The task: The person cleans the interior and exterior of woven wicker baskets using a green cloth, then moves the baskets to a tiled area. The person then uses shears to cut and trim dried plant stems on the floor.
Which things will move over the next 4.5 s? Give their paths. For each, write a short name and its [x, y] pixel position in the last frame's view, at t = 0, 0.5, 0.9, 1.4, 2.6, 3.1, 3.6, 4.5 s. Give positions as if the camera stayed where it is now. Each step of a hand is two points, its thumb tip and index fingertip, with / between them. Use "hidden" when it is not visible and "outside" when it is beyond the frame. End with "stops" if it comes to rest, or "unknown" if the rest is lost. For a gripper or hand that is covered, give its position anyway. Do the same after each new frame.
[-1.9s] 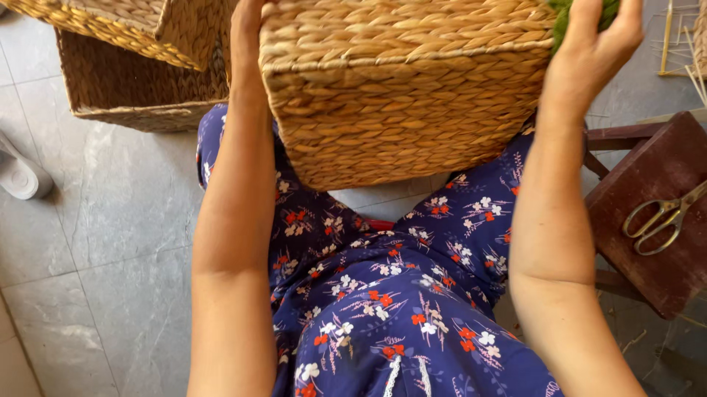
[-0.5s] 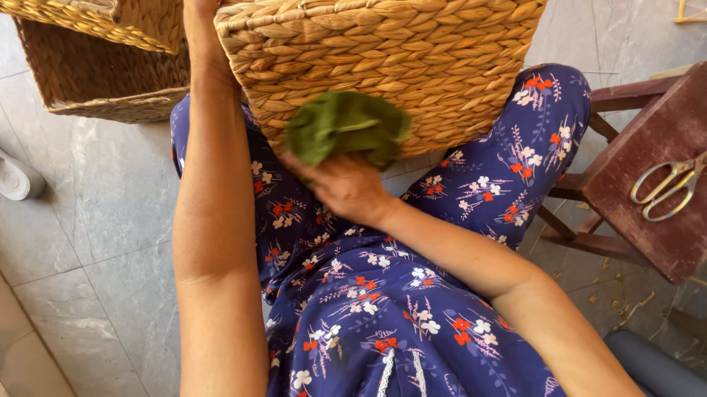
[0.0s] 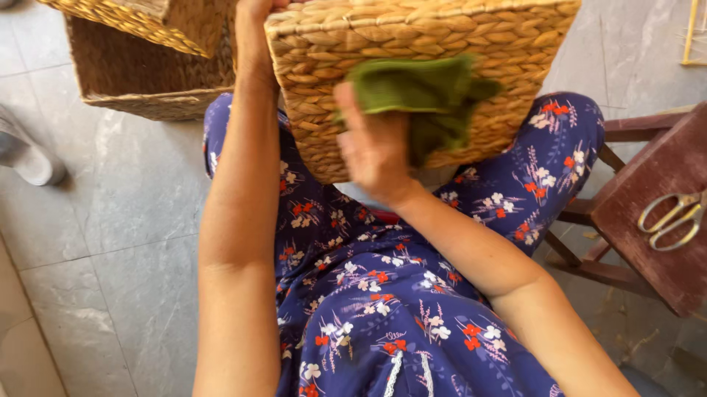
green cloth: [422, 99] [570, 4] [335, 88] [528, 76] hidden hidden hidden [659, 179]
small woven basket: [414, 83] [386, 74] [420, 71] [373, 95] [353, 67] [348, 81] [425, 64] [384, 54]
left hand: outside outside outside outside/[287, 3] outside outside outside [421, 141]/[395, 138]
right hand: [345, 131]/[345, 88] [475, 15]/outside [283, 142]/[260, 102] [463, 80]/[505, 47] unknown

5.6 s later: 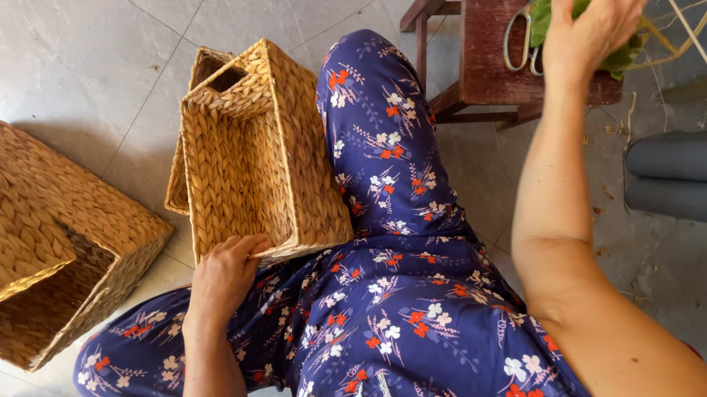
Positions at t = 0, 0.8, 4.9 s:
green cloth: [585, 39] [561, 89] [561, 89]
metal shears: [521, 42] [546, 13] [232, 118]
small woven basket: [263, 154] [242, 184] hidden
small woven basket: [193, 127] [193, 127] [228, 162]
left hand: [262, 248]/[260, 237] [253, 235]/[248, 229] unknown
right hand: outside [546, 40]/[558, 9] [228, 116]/[214, 99]

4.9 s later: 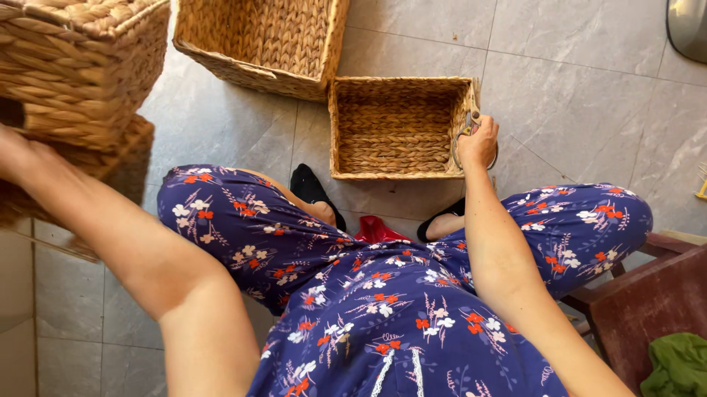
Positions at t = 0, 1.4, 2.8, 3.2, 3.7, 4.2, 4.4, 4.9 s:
metal shears: [472, 130] hidden outside outside outside hidden hidden hidden
small woven basket: hidden [73, 106] [79, 145] [114, 129] [120, 99] outside hidden hidden
large woven basket: [263, 39] [263, 39] [358, 87] [351, 43] outside outside outside hidden
medium woven basket: [77, 182] [99, 243] [158, 220] [160, 223] [108, 232] outside hidden hidden
small woven basket: [403, 127] hidden outside outside outside hidden hidden hidden

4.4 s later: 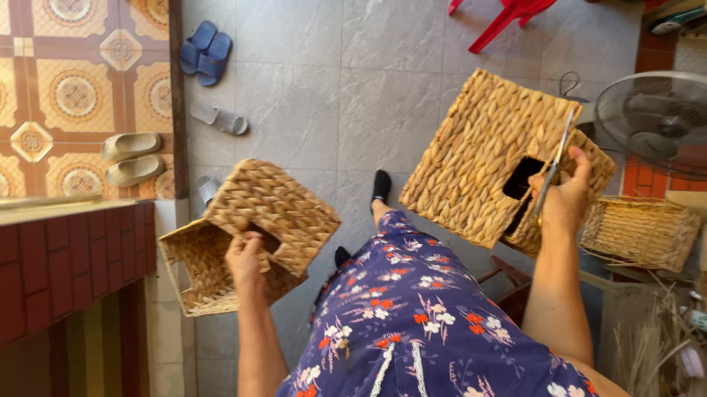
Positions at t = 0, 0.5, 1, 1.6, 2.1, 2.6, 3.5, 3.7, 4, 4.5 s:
metal shears: [553, 169] [596, 6] outside outside outside outside outside outside outside outside
small woven basket: [274, 215] [251, 101] outside outside outside outside outside outside outside outside
large woven basket: [486, 160] [506, 19] outside outside outside outside outside outside outside outside
medium woven basket: [215, 268] [224, 174] outside outside outside outside outside outside outside outside
small woven basket: [574, 182] outside outside outside hidden hidden outside outside outside outside
left hand: [258, 233]/[256, 231] [240, 137]/[237, 129] outside outside outside outside outside outside outside outside
right hand: [533, 179]/[569, 150] [567, 22]/outside outside outside outside outside outside outside outside outside

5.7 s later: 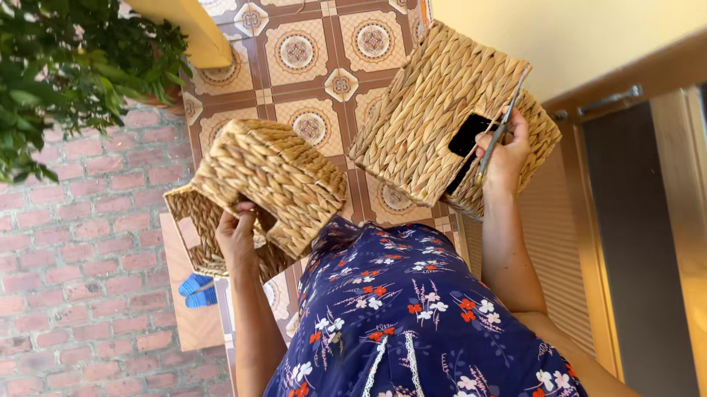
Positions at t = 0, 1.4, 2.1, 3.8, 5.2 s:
metal shears: [498, 132] outside outside outside outside
small woven basket: [271, 182] outside outside outside outside
large woven basket: [440, 116] outside outside outside outside
medium woven basket: [219, 234] outside outside outside outside
small woven basket: [525, 143] outside outside outside outside
left hand: [249, 210]/[248, 205] outside outside outside outside
right hand: [480, 135]/[505, 108] outside outside outside outside

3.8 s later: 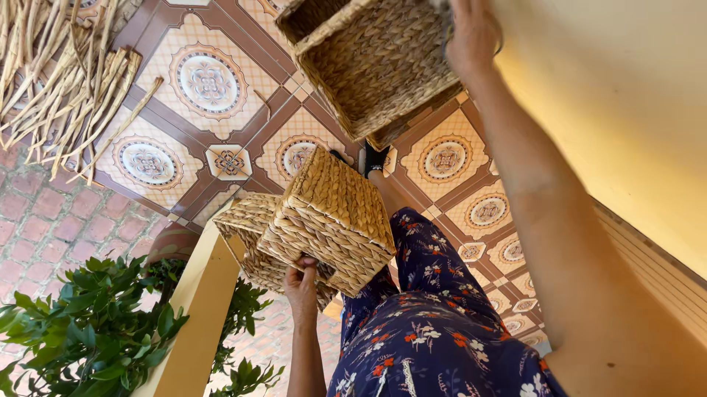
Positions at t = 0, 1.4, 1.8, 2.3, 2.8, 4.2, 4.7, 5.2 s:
metal shears: [470, 39] [385, 228] [459, 215] [454, 158] [440, 159] [483, 214] [496, 233] [494, 222]
small woven basket: [329, 221] [338, 254] [367, 184] [442, 83] [430, 98] [440, 147] stops
large woven basket: [359, 61] [375, 55] stops
medium woven basket: [260, 245] [235, 257] [188, 211] [312, 96] [305, 137] [433, 155] stops
small woven basket: [381, 64] [406, 190] [406, 190] hidden hidden hidden hidden hidden
left hand: [310, 264]/[311, 262] [315, 274]/[315, 271] [376, 271]/[367, 265] [403, 191]/[436, 174] [328, 206]/[364, 201] [305, 260]/[302, 244] [277, 296]/[270, 280] [242, 283]/[236, 264]
right hand: [451, 17]/outside [363, 237]/[377, 213] [432, 214]/[447, 180] [457, 113]/[441, 117] [456, 117]/[455, 114] [466, 195]/[480, 188] [480, 214]/[491, 207] [482, 200]/[498, 190]

